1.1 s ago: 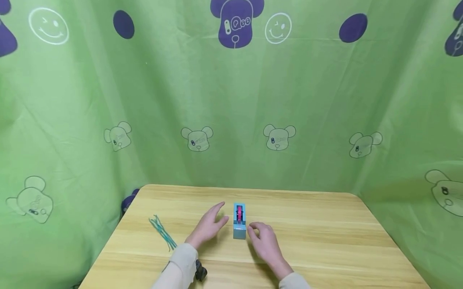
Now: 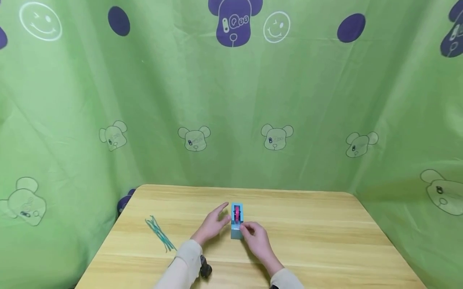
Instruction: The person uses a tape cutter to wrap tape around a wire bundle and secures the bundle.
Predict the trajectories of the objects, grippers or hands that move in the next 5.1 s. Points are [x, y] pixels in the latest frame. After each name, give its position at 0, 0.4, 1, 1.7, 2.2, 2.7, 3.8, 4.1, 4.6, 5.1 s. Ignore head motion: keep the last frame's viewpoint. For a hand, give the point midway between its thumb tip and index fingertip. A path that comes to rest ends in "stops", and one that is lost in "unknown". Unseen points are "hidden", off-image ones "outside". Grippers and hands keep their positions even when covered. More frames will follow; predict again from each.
right hand: [251, 225] [249, 224] [248, 223] [247, 224] [247, 223] [248, 223] [247, 231] [248, 233] [248, 235] [248, 238]

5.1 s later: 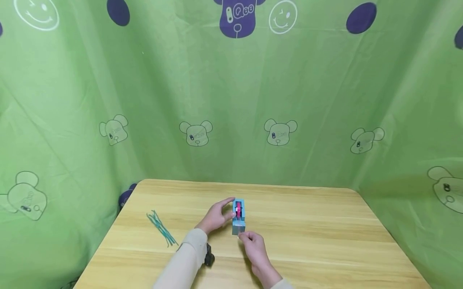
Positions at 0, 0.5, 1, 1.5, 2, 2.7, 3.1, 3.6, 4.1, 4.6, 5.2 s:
clear tape strip: [239, 227] [239, 230] [239, 234] [239, 236] [239, 238] stops
right hand: [250, 235] [249, 240] [249, 246] [250, 250] [250, 253] stops

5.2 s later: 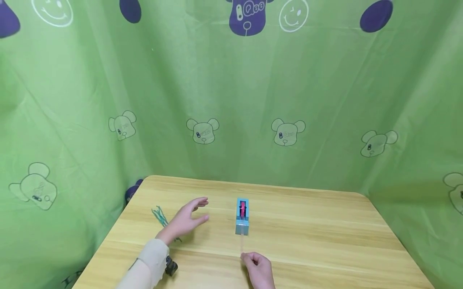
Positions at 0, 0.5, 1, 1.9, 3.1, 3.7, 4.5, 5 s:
left hand: [220, 205] [208, 208] [195, 210] [183, 210] [174, 215] [174, 220] stops

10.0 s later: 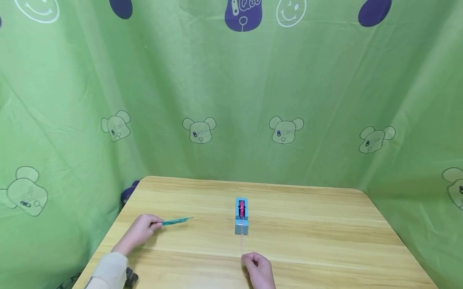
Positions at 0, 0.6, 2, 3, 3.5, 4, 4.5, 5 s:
green wire bundle: [163, 224] [169, 226] [182, 232] [194, 236] [200, 239] [204, 240] [208, 238] [211, 238]
left hand: [176, 224] [180, 226] [195, 232] [206, 236] [211, 239] [215, 239] [219, 238] [221, 238]

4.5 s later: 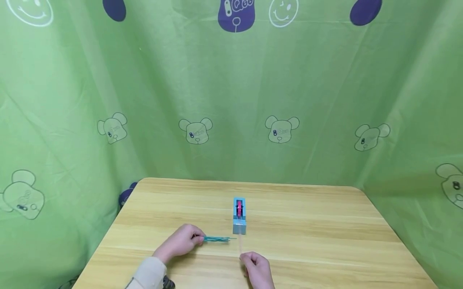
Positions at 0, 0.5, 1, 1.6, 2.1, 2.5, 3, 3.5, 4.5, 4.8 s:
green wire bundle: [205, 238] [208, 238] [213, 240] [216, 241] [220, 242] [223, 243] [228, 245] [231, 245] [237, 249] [238, 250]
left hand: [216, 238] [219, 238] [223, 239] [227, 240] [230, 242] [234, 243] [238, 244] [241, 245] [245, 248] [246, 250]

